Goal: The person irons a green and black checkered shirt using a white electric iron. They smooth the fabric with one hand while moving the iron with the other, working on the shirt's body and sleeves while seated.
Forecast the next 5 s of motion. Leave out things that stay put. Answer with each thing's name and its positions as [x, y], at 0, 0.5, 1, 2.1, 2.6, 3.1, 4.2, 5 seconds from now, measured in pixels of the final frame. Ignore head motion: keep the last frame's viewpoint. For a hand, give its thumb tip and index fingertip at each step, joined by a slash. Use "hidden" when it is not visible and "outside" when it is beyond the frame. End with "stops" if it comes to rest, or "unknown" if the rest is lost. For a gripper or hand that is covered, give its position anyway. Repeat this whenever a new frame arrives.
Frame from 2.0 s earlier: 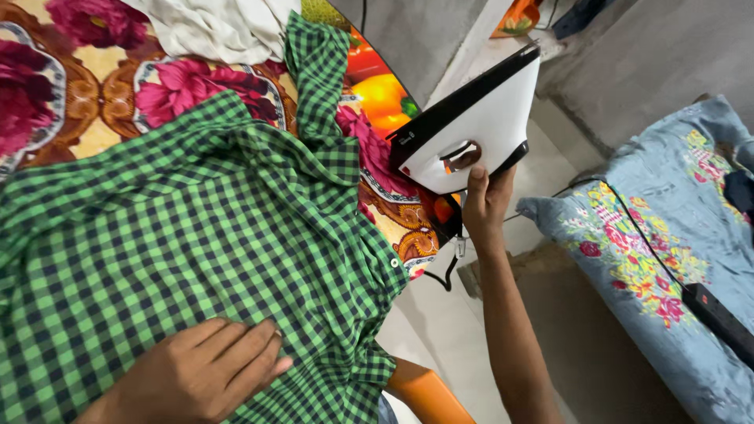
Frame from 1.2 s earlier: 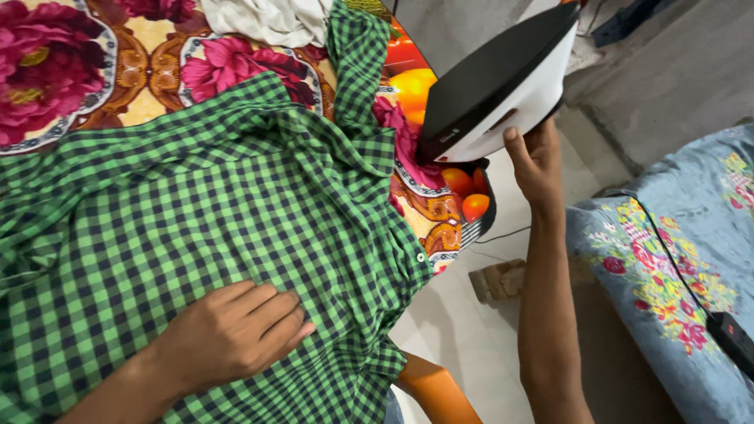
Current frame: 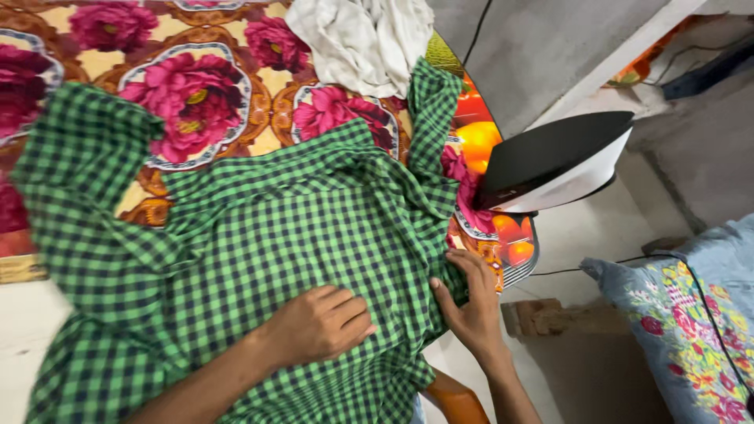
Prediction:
green and black checkered shirt: [271, 259] [271, 259] [261, 283] [311, 266] [239, 132] [292, 42] [286, 47] [175, 100]
left hand: [371, 333]/[356, 323] [393, 331]/[367, 309] [417, 271]/[401, 272] outside unknown
right hand: [435, 281]/[451, 256] [446, 298]/[460, 283] [450, 304]/[455, 297] [574, 289]/[569, 251] outside outside [503, 12]/outside [291, 184]/[334, 99]

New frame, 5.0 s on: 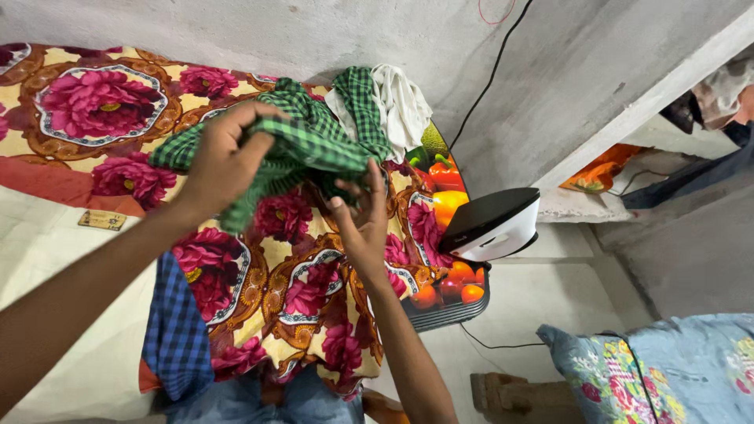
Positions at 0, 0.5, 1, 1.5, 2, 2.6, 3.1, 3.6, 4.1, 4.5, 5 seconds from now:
green and black checkered shirt: [283, 144] [286, 155] [279, 125] [291, 137] [313, 195] [310, 197] [301, 198] [289, 191] [274, 191] [275, 193] [261, 197]
left hand: [273, 139]/[288, 129] [259, 137]/[283, 122] [188, 195]/[188, 166] [176, 190]/[167, 168] [215, 291]/[210, 260] [240, 209]/[215, 197] [163, 146]/[157, 149] [161, 168]/[138, 165] [136, 234]/[98, 213] [129, 256]/[107, 243] [52, 256]/[49, 238]
right hand: [334, 200]/[372, 160] [313, 168]/[328, 158] [337, 94]/[315, 85] [398, 158]/[400, 143] [423, 230]/[428, 213] [432, 265]/[431, 239] [433, 266]/[432, 242] [436, 277]/[431, 250] [428, 271]/[431, 254] [430, 267]/[433, 253] [437, 261]/[439, 248]

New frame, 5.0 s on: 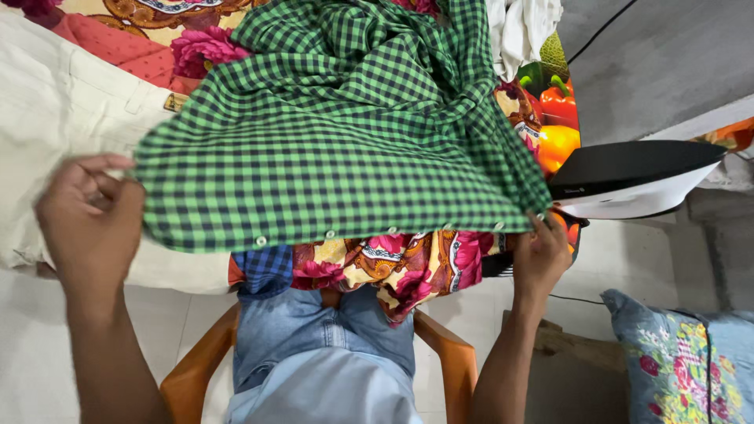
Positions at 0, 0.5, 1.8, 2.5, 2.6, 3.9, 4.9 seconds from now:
green and black checkered shirt: [353, 135] [351, 148] [349, 143] [342, 150] [341, 152] [340, 141] [340, 141]
left hand: [134, 186]/[127, 165] [223, 199]/[198, 180] [221, 115]/[191, 100] [191, 91]/[184, 93] [194, 91]/[186, 95] [325, 246]/[310, 167] [327, 241]/[313, 167]
right hand: [527, 225]/[534, 211] [499, 223]/[496, 203] [397, 153]/[410, 117] [394, 153]/[410, 114] [394, 153]/[410, 113] [439, 194]/[463, 160] [600, 227]/[606, 222]

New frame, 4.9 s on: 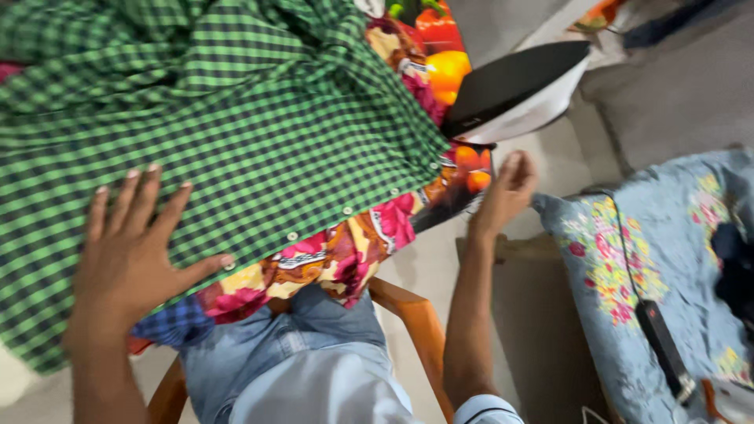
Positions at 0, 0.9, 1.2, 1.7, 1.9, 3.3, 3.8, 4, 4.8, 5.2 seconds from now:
white and black electric iron: [518, 94] [502, 122] [341, 179] [251, 197] [207, 210] [249, 197] [230, 143] [237, 146] [313, 143] [313, 139]
left hand: [229, 266]/[184, 186] [232, 276]/[186, 196] [222, 275]/[173, 201] [79, 261]/outside [68, 254]/outside [67, 258]/outside [68, 258]/[0, 228] [62, 261]/outside [58, 257]/outside [70, 260]/[5, 234]
right hand: [510, 158]/[515, 150] [542, 156]/[539, 104] [348, 193]/[385, 140] [234, 210]/[261, 171] [191, 221]/[224, 180] [225, 199]/[270, 172] [197, 136]/[245, 112] [205, 141]/[253, 117] [293, 131]/[341, 122] [293, 131]/[339, 116]

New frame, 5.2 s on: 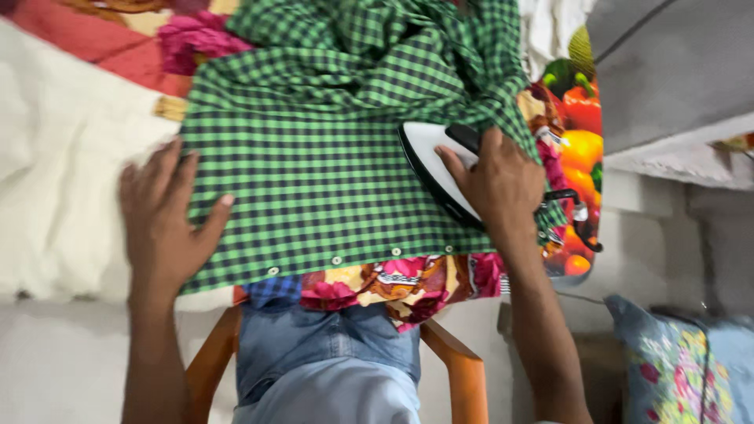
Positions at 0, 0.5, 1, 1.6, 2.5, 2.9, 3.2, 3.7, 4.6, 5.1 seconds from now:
white and black electric iron: [450, 165] [390, 202] [300, 184] [253, 214] [207, 233] [221, 158] [230, 123] [324, 166] [364, 177] [293, 137]
left hand: [228, 200]/[193, 162] [199, 117]/[171, 98] [188, 92]/[177, 94] [178, 96]/[169, 91] [156, 277]/[126, 253] [161, 276]/[133, 252] [158, 277]/[129, 253] [142, 278]/[120, 246] [199, 96]/[183, 92] [185, 91]/[171, 89]
right hand: [439, 152]/[488, 154] [381, 204]/[421, 181] [292, 190]/[326, 157] [252, 232]/[275, 183] [193, 242]/[244, 213] [210, 154]/[261, 138] [212, 114]/[264, 96] [306, 158]/[354, 144] [353, 173]/[398, 161] [276, 130]/[325, 114]

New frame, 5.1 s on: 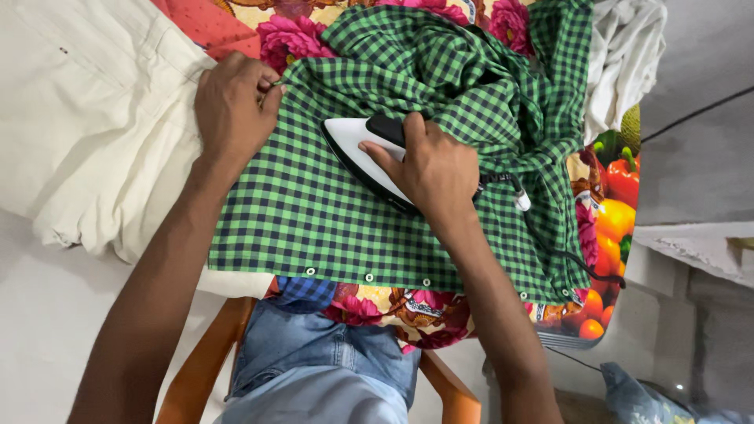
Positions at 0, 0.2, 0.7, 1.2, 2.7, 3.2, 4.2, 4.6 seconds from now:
white and black electric iron: [377, 155] [389, 163] [477, 214] [503, 242] [494, 226] [486, 247] [354, 239] [297, 249]
left hand: [282, 88]/[270, 84] [277, 87]/[268, 85] [273, 87]/[266, 70] [272, 90]/[267, 72] [260, 88]/[257, 67] [268, 100]/[260, 79] [214, 245]/[202, 221] [214, 248]/[200, 223]
right hand: [363, 146]/[413, 141] [378, 154]/[426, 146] [468, 197]/[514, 211] [494, 230]/[542, 239] [488, 200]/[527, 218] [478, 232]/[522, 238] [346, 246]/[388, 215] [284, 254]/[342, 232]

